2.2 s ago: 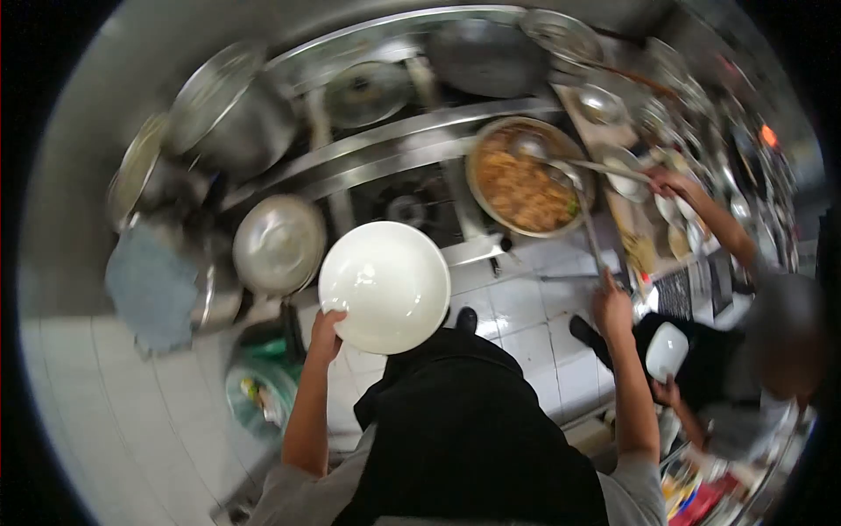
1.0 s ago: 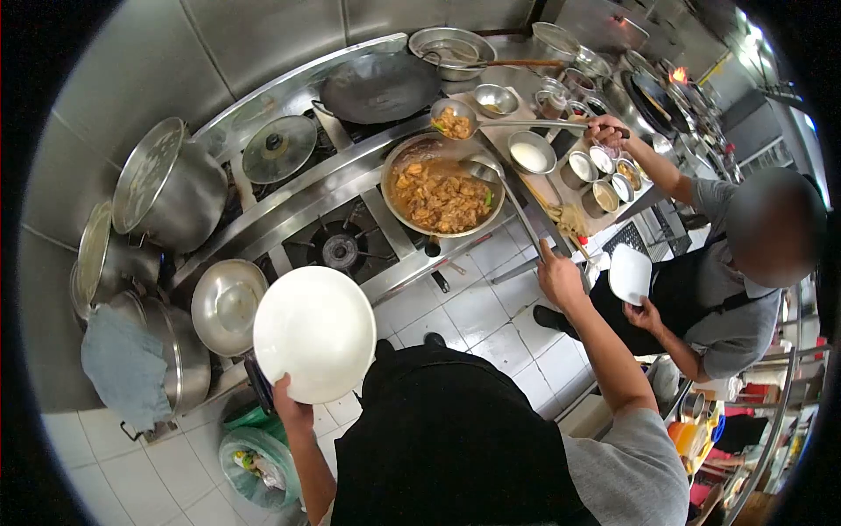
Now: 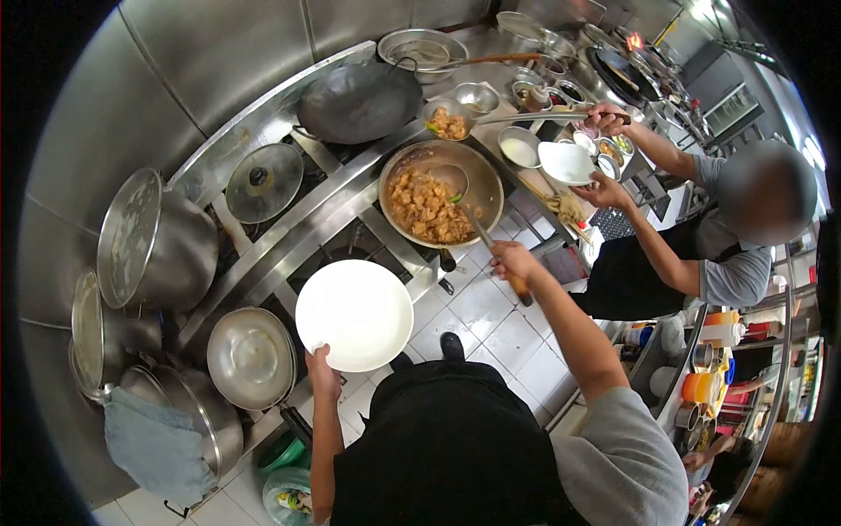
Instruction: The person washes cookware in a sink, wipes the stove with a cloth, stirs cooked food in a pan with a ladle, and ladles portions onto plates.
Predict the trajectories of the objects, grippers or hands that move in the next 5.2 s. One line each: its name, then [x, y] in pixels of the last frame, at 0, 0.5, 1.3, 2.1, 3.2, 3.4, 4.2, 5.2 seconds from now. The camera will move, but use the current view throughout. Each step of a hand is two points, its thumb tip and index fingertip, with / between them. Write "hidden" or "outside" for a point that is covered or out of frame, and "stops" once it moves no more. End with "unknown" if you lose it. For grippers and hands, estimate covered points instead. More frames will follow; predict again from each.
round white plate: [353, 316] [356, 261] [410, 209] [378, 221] [386, 224] [406, 213] [416, 219] [372, 263]
steel ladle with wooden handle: [482, 233] [499, 232] [474, 250] [517, 232] [514, 231] [508, 244] [501, 224] [494, 222]
left hand: [324, 347]/[319, 334] [319, 282]/[322, 276] [359, 218]/[376, 214] [330, 239]/[347, 231] [340, 236]/[354, 232] [356, 219]/[372, 216] [364, 221]/[382, 216] [332, 290]/[343, 278]
right hand: [489, 249]/[485, 254] [515, 245]/[518, 249] [514, 321]/[514, 283] [523, 266]/[530, 248] [538, 261]/[529, 257] [538, 290]/[528, 269] [544, 284]/[538, 253] [513, 246]/[505, 237]

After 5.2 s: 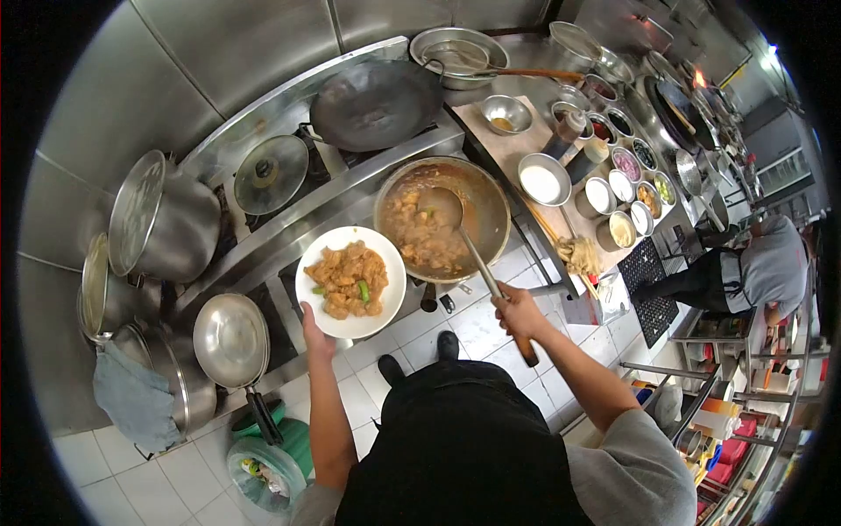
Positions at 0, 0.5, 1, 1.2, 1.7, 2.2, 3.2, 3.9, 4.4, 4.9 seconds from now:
round white plate: [350, 281] [361, 266] [410, 236] [417, 235] [401, 233] [341, 251] [433, 256] [593, 461] outside outside
steel ladle with wooden handle: [481, 267] [507, 272] [497, 282] [493, 272] [539, 262] [459, 295] [499, 317] [572, 503] outside outside
left hand: [302, 303]/[320, 290] [312, 280]/[328, 269] [354, 239]/[373, 232] [360, 237]/[378, 228] [337, 244]/[355, 234] [292, 261]/[311, 249] [375, 216]/[401, 214] [562, 351]/[571, 350] [596, 498]/[591, 500] [585, 523]/[577, 523]
right hand: [494, 299]/[490, 285] [529, 294]/[528, 293] [536, 341]/[530, 309] [532, 342]/[531, 303] [559, 313]/[550, 292] [469, 322]/[464, 321] [506, 408]/[524, 368] outside/[552, 516] outside outside

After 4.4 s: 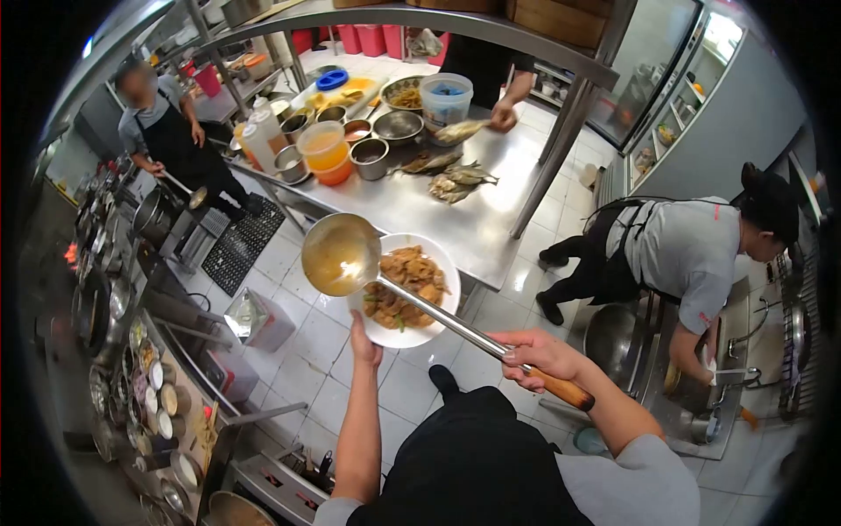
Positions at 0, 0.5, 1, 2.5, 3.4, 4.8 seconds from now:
round white plate: [405, 289] [456, 201] [419, 224] hidden [314, 356] hidden
steel ladle with wooden handle: [440, 316] [508, 257] [493, 240] outside [237, 515] [223, 487]
left hand: [353, 310]/[371, 298] [424, 247]/[435, 250] [413, 227]/[426, 239] outside outside [141, 381]/[141, 370]
right hand: [507, 358]/[481, 339] [563, 298]/[542, 289] [558, 287]/[549, 286] [220, 500]/[218, 514] [251, 510]/[242, 508] [240, 472]/[232, 471]

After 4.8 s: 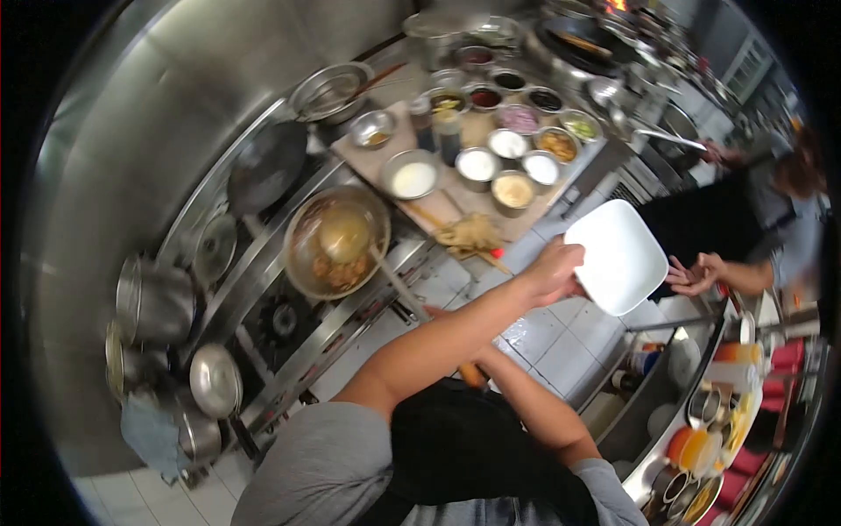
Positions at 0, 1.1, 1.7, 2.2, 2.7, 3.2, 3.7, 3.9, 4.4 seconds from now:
steel ladle with wooden handle: [405, 292] [366, 288] [349, 281] [330, 285] [355, 254] [343, 276] [350, 268] [336, 264] [339, 271]
square white bowl: [615, 256] [242, 303] [244, 278] [250, 258] [245, 272] [235, 307] [238, 284] [245, 264] [252, 252]
left hand: [590, 256]/[600, 249] [256, 319]/[264, 315] [252, 283]/[265, 280] [264, 252]/[286, 247] [243, 276]/[264, 268] [229, 316]/[247, 308] [237, 289]/[255, 282] [250, 266]/[269, 260] [258, 250]/[281, 244]
right hand: [431, 344]/[427, 309] [354, 319]/[363, 307] [339, 307]/[345, 300] [327, 340]/[324, 305] [346, 289]/[354, 272] [340, 294]/[345, 287] [341, 295]/[350, 285] [325, 309]/[332, 291] [331, 309]/[335, 298]

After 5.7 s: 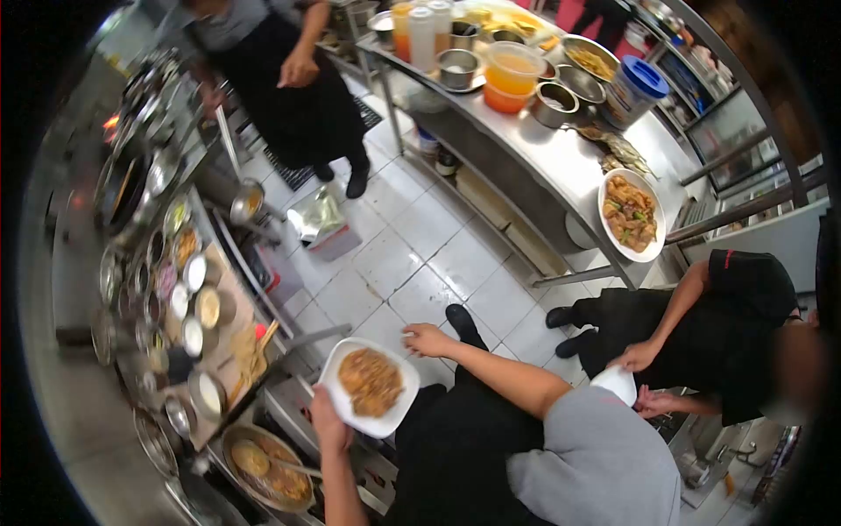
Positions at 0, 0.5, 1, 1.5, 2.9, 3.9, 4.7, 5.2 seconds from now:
square white bowl: [369, 385] [502, 176] [502, 168] [502, 161] [502, 161] hidden hidden hidden
square white bowl: hidden hidden hidden hidden hidden [238, 370] [330, 489] [275, 452]
left hand: [317, 387]/[337, 378] [473, 180]/[478, 187] [484, 156]/[492, 160] [427, 307]/[429, 320] [204, 254]/[226, 233] [245, 400]/[234, 379] [342, 516]/[334, 504] [284, 484]/[281, 473]
right hand: [403, 344]/[400, 337] [505, 313]/[503, 310] [521, 310]/[518, 310] [480, 279]/[473, 277] [413, 237]/[394, 244] [355, 355]/[356, 361] [311, 485]/[326, 484] [296, 419]/[310, 420]

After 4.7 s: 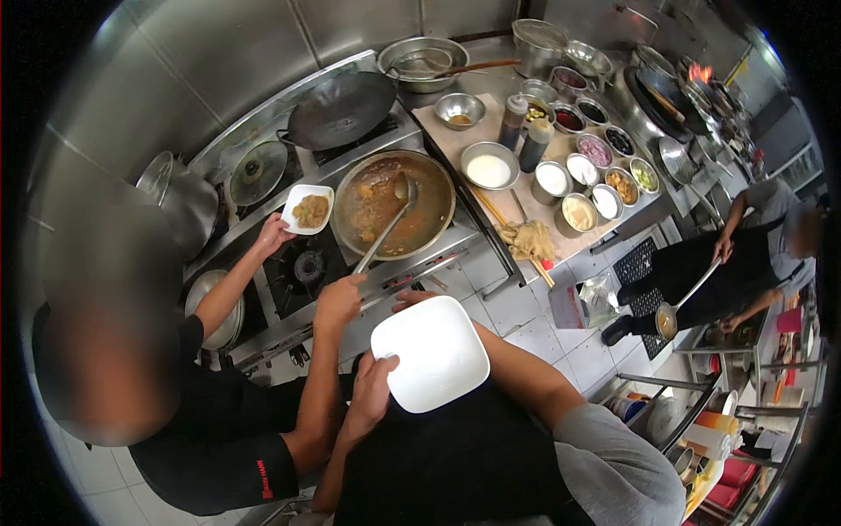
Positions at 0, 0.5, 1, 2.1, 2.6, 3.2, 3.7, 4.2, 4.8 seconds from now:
steel ladle with wooden handle: [376, 254] [376, 254] [376, 254] [376, 254] [376, 254] [410, 238] [413, 217] [426, 204] [426, 242]
square white bowl: [430, 354] [481, 304] [537, 283] [523, 247] [391, 274] [313, 333] [370, 311] [382, 304] [384, 301]
left hand: [393, 358]/[401, 343] [449, 309]/[449, 295] [521, 281]/[509, 270] [513, 252]/[498, 248] [386, 298]/[361, 284] [301, 350]/[299, 343] [347, 315]/[353, 308] [358, 307]/[366, 297] [361, 302]/[368, 291]
right hand: [405, 297]/[397, 306] [477, 300]/[467, 306] [535, 287]/[522, 289] [539, 277]/[523, 284] [452, 278]/[440, 293] [404, 272]/[403, 274] [467, 229]/[449, 208] [474, 216]/[461, 197] [456, 268]/[455, 271]

